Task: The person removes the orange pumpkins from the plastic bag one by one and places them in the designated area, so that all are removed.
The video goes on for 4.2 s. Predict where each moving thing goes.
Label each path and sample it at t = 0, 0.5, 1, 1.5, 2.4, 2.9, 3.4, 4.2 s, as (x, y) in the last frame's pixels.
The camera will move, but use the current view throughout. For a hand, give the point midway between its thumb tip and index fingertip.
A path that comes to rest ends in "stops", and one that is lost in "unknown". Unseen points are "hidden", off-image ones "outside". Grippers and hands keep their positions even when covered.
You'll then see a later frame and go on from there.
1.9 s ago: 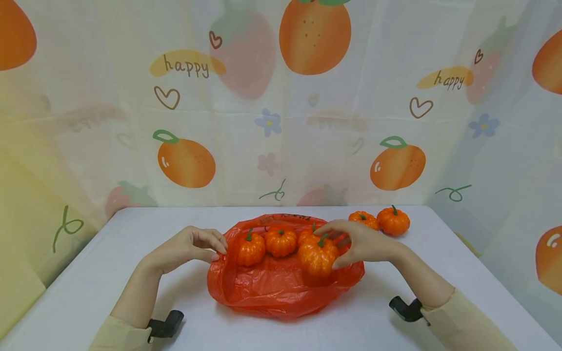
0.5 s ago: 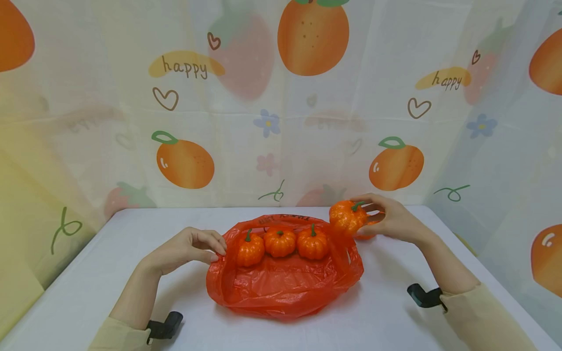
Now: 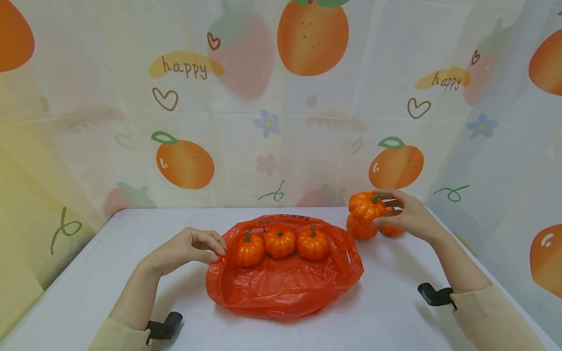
small orange pumpkin: (366, 208) (385, 199) (403, 196) (417, 199) (423, 210) hidden hidden (420, 220)
right hand: (364, 205) (382, 197) (400, 194) (414, 196) (424, 208) unknown

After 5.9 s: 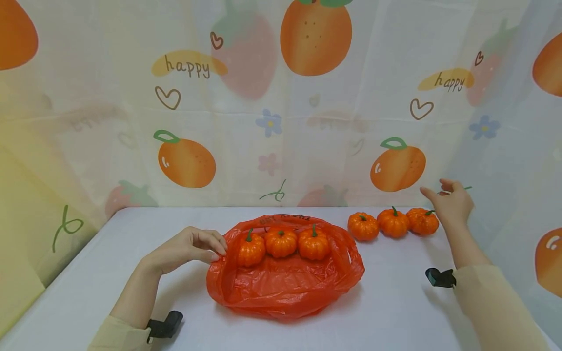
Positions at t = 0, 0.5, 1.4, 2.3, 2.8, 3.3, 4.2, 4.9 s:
right hand: (424, 182) (400, 167) (334, 154) (267, 181) (250, 206) (243, 226) (239, 238) (238, 243)

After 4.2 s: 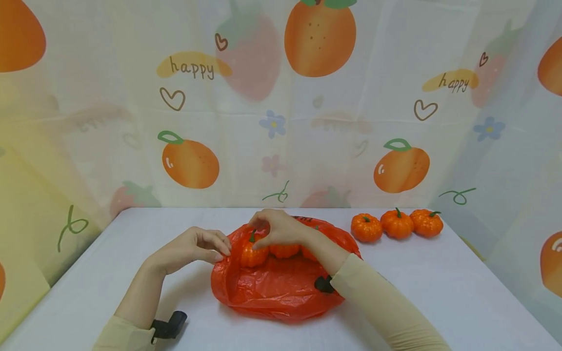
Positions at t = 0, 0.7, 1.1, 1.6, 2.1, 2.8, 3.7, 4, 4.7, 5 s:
small orange pumpkin: (254, 252) (253, 251) (252, 250) (250, 250) (252, 246) (257, 241) (273, 220) (283, 212) (308, 199) (320, 199)
right hand: (243, 238) (242, 244) (242, 246) (242, 247) (244, 244) (250, 239) (267, 217) (278, 209) (302, 198) (315, 198)

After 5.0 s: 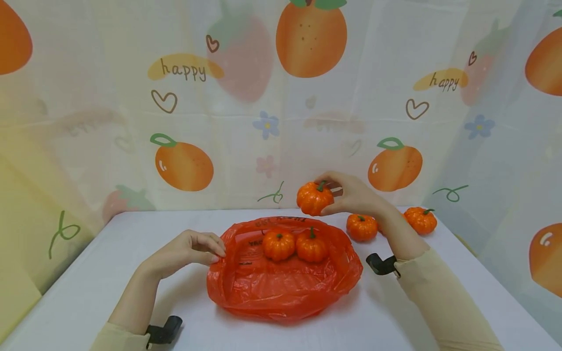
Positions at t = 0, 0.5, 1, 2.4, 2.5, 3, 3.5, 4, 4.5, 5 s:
small orange pumpkin: (314, 199) (334, 203) (349, 207) (372, 228) (372, 230) (376, 243) (378, 255) stops
right hand: (309, 198) (327, 202) (342, 205) (364, 226) (365, 227) (370, 240) (371, 252) stops

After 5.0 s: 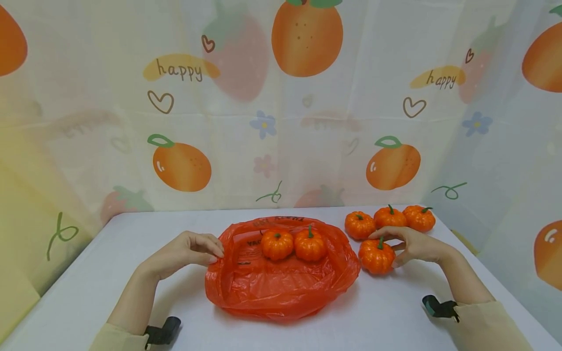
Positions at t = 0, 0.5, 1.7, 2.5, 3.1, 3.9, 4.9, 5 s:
right hand: (373, 251) (371, 242) (361, 216) (340, 196) (322, 186) (290, 190) (271, 221) (271, 224)

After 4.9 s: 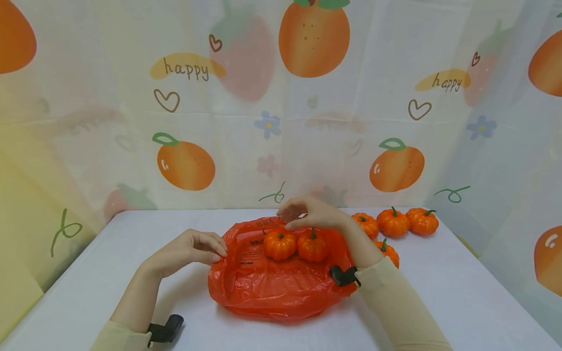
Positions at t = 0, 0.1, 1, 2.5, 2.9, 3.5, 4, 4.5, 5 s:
small orange pumpkin: (280, 244) (280, 244) (280, 244) (277, 244) (277, 245) (275, 242) (278, 234) (281, 226) (292, 215)
right hand: (275, 221) (275, 224) (271, 237) (269, 243) (269, 243) (267, 242) (269, 234) (272, 226) (281, 214)

